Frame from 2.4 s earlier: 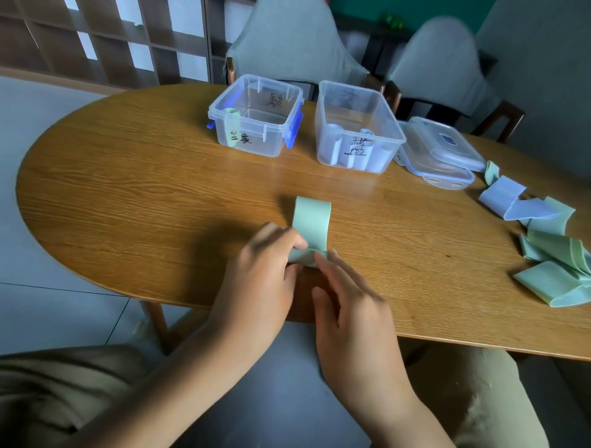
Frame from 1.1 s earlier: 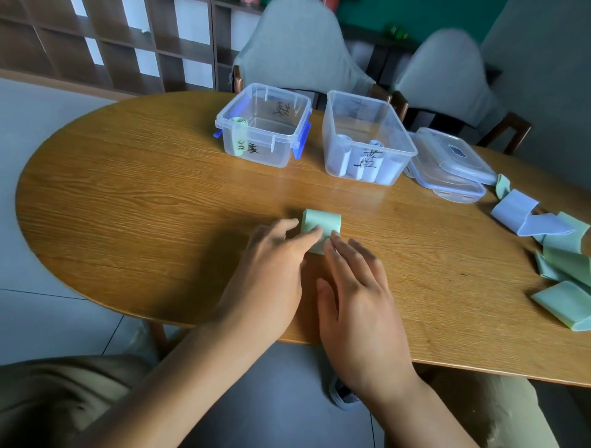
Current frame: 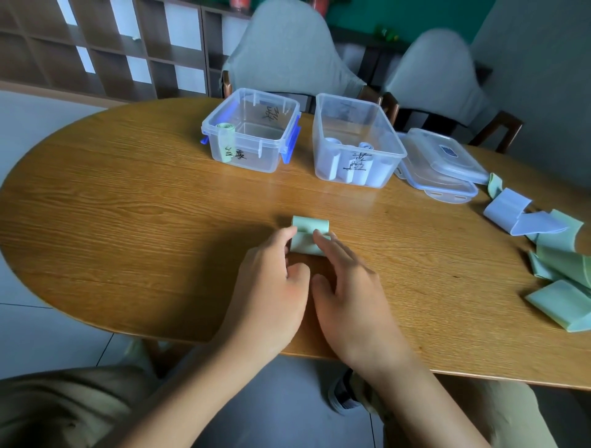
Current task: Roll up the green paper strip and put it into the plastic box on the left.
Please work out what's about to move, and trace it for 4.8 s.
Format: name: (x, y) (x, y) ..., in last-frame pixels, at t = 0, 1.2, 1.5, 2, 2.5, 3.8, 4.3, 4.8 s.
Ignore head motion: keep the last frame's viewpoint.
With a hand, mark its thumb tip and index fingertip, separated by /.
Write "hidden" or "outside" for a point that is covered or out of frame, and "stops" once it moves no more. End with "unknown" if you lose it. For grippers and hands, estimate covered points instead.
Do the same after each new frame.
green paper strip: (308, 236) (309, 219) (311, 213) (306, 210) (286, 215) (248, 123) (234, 141) (238, 145)
left hand: (291, 265)/(298, 223) (277, 227)/(299, 199) (281, 229)/(300, 196) (297, 221)/(295, 197) (274, 217)/(272, 204) (226, 218)/(218, 196) (227, 214)/(216, 189) (226, 217)/(216, 194)
right hand: (323, 276)/(311, 227) (320, 235)/(317, 205) (314, 231)/(312, 201) (314, 215)/(315, 194) (302, 219)/(299, 194) (252, 119)/(252, 99) (246, 131)/(239, 124) (248, 129)/(245, 130)

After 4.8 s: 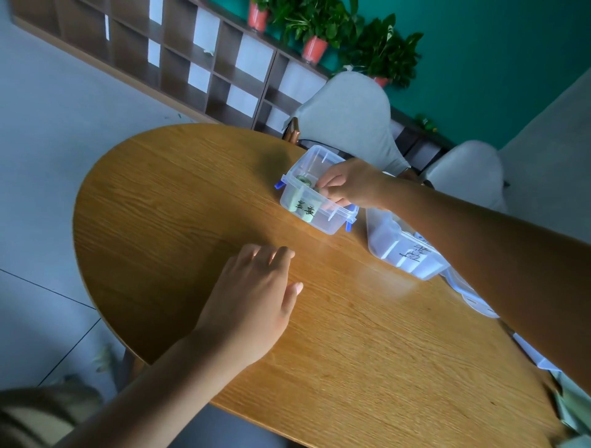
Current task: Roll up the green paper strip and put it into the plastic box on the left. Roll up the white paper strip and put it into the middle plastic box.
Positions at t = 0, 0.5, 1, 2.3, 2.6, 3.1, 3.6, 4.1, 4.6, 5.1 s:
green paper strip: (311, 201) (314, 201) (326, 207) stops
bluish-white paper strip: (554, 351) (554, 351) (554, 351) (554, 351) (556, 348) (526, 344) (473, 357) (436, 374) (393, 341) (385, 350)
left hand: (301, 280)/(292, 251) (302, 283)/(297, 260) (315, 290)/(308, 278) (402, 374)/(398, 354) (402, 376)/(400, 354) (404, 372)/(405, 355) (428, 336)/(436, 321) (415, 293)/(419, 287) (390, 269)/(392, 269) (392, 269)/(390, 271)
right hand: (326, 191)/(320, 190) (335, 188)/(322, 188) (364, 183)/(349, 185) (541, 376)/(540, 358) (520, 359)/(523, 338) (542, 348)/(531, 326) (493, 343)/(492, 325) (438, 361)/(441, 332) (397, 376)/(411, 338) (393, 394)/(401, 353)

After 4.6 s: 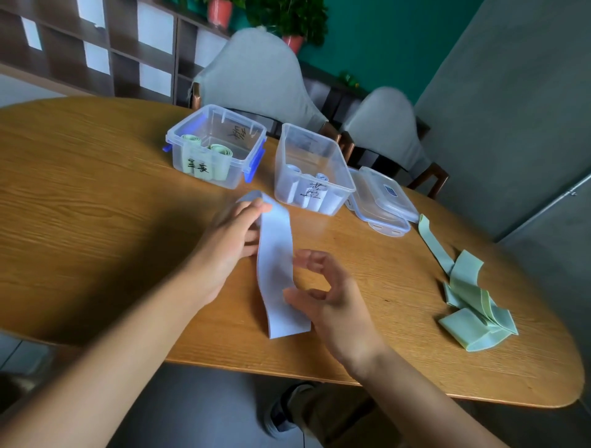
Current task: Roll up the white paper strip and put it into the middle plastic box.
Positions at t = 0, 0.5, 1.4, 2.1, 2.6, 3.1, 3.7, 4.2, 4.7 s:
bluish-white paper strip: (276, 263) (268, 271) (258, 267) (259, 277) stops
left hand: (264, 200)/(275, 202) (264, 198)/(273, 205) (259, 254)/(261, 243) (247, 335)/(247, 327) (248, 357)/(242, 361) (248, 349)/(234, 353) (243, 338)/(235, 330) (240, 329)/(232, 343) (244, 332)/(235, 345)
right hand: (284, 291)/(293, 257) (280, 307)/(285, 272) (259, 307)/(270, 286) (287, 315)/(287, 302) (276, 358)/(279, 358) (276, 349)/(283, 352) (277, 331)/(278, 329) (290, 335)/(289, 349) (284, 344)/(281, 349)

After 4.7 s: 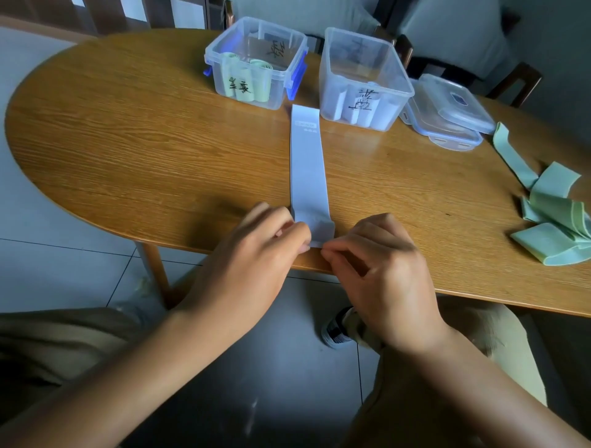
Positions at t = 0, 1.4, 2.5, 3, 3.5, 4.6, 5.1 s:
bluish-white paper strip: (309, 177) (309, 165) (304, 149) (305, 147) (305, 164) (301, 167) (304, 170)
left hand: (297, 234)/(290, 246) (294, 197)/(291, 190) (275, 167)/(297, 162) (299, 184)/(303, 176) (289, 205)/(299, 194) (273, 228)/(275, 180) (285, 227)/(289, 182)
right hand: (337, 247)/(334, 251) (329, 204)/(325, 189) (336, 143)/(334, 123) (335, 141)/(332, 130) (354, 192)/(340, 191) (333, 219)/(334, 199) (323, 224)/(318, 202)

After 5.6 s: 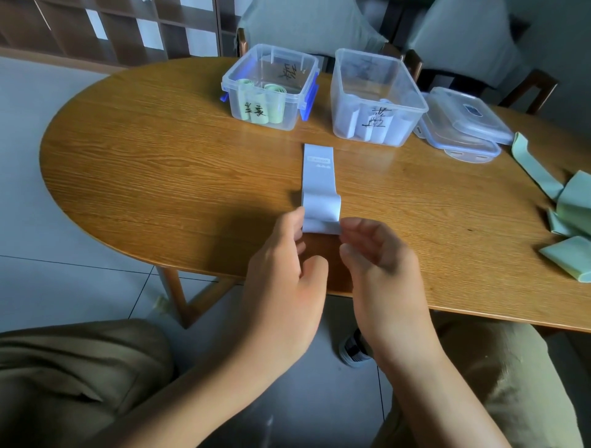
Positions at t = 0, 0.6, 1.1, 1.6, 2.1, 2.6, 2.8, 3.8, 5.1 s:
bluish-white paper strip: (320, 191) (320, 193) (319, 192) (318, 185) (318, 180) (319, 179) (316, 178) (316, 175) (314, 160)
left hand: (307, 255)/(305, 204) (308, 258)/(319, 227) (305, 250)/(309, 233) (306, 243)/(304, 213) (304, 235)/(312, 203) (318, 233)/(315, 195) (318, 240)/(317, 202) (310, 227)/(315, 191) (305, 180)/(312, 153)
right hand: (346, 246)/(340, 223) (347, 255)/(329, 239) (340, 252)/(332, 234) (328, 242)/(330, 213) (324, 223)/(328, 189) (343, 229)/(339, 198) (340, 232)/(336, 199) (326, 226)/(324, 194) (319, 196)/(322, 162)

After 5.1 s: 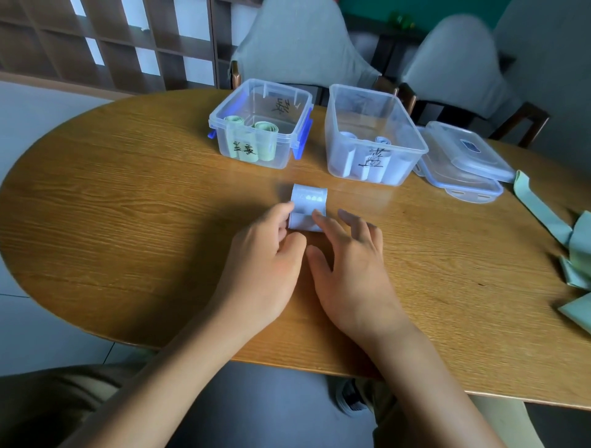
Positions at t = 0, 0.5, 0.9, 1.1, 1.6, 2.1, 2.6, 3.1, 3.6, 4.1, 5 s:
bluish-white paper strip: (307, 208) (310, 207) (307, 209) (306, 217) (306, 226) (306, 220) (303, 215) (305, 211) (300, 204) (304, 194) (298, 200)
left hand: (297, 235)/(305, 200) (295, 239)/(318, 213) (304, 250)/(308, 212) (297, 257)/(304, 221) (282, 265)/(297, 228) (279, 249)/(294, 216) (273, 231)/(295, 212) (289, 226)/(293, 199) (273, 217)/(278, 190) (253, 216)/(262, 193) (297, 212)/(292, 185)
right hand: (313, 248)/(316, 208) (303, 244)/(307, 214) (311, 255)/(314, 216) (311, 261)/(315, 219) (315, 272)/(308, 236) (302, 264)/(303, 235) (298, 255)/(305, 218) (306, 243)/(311, 212) (309, 232)/(302, 199) (316, 209)/(303, 180) (325, 216)/(297, 178)

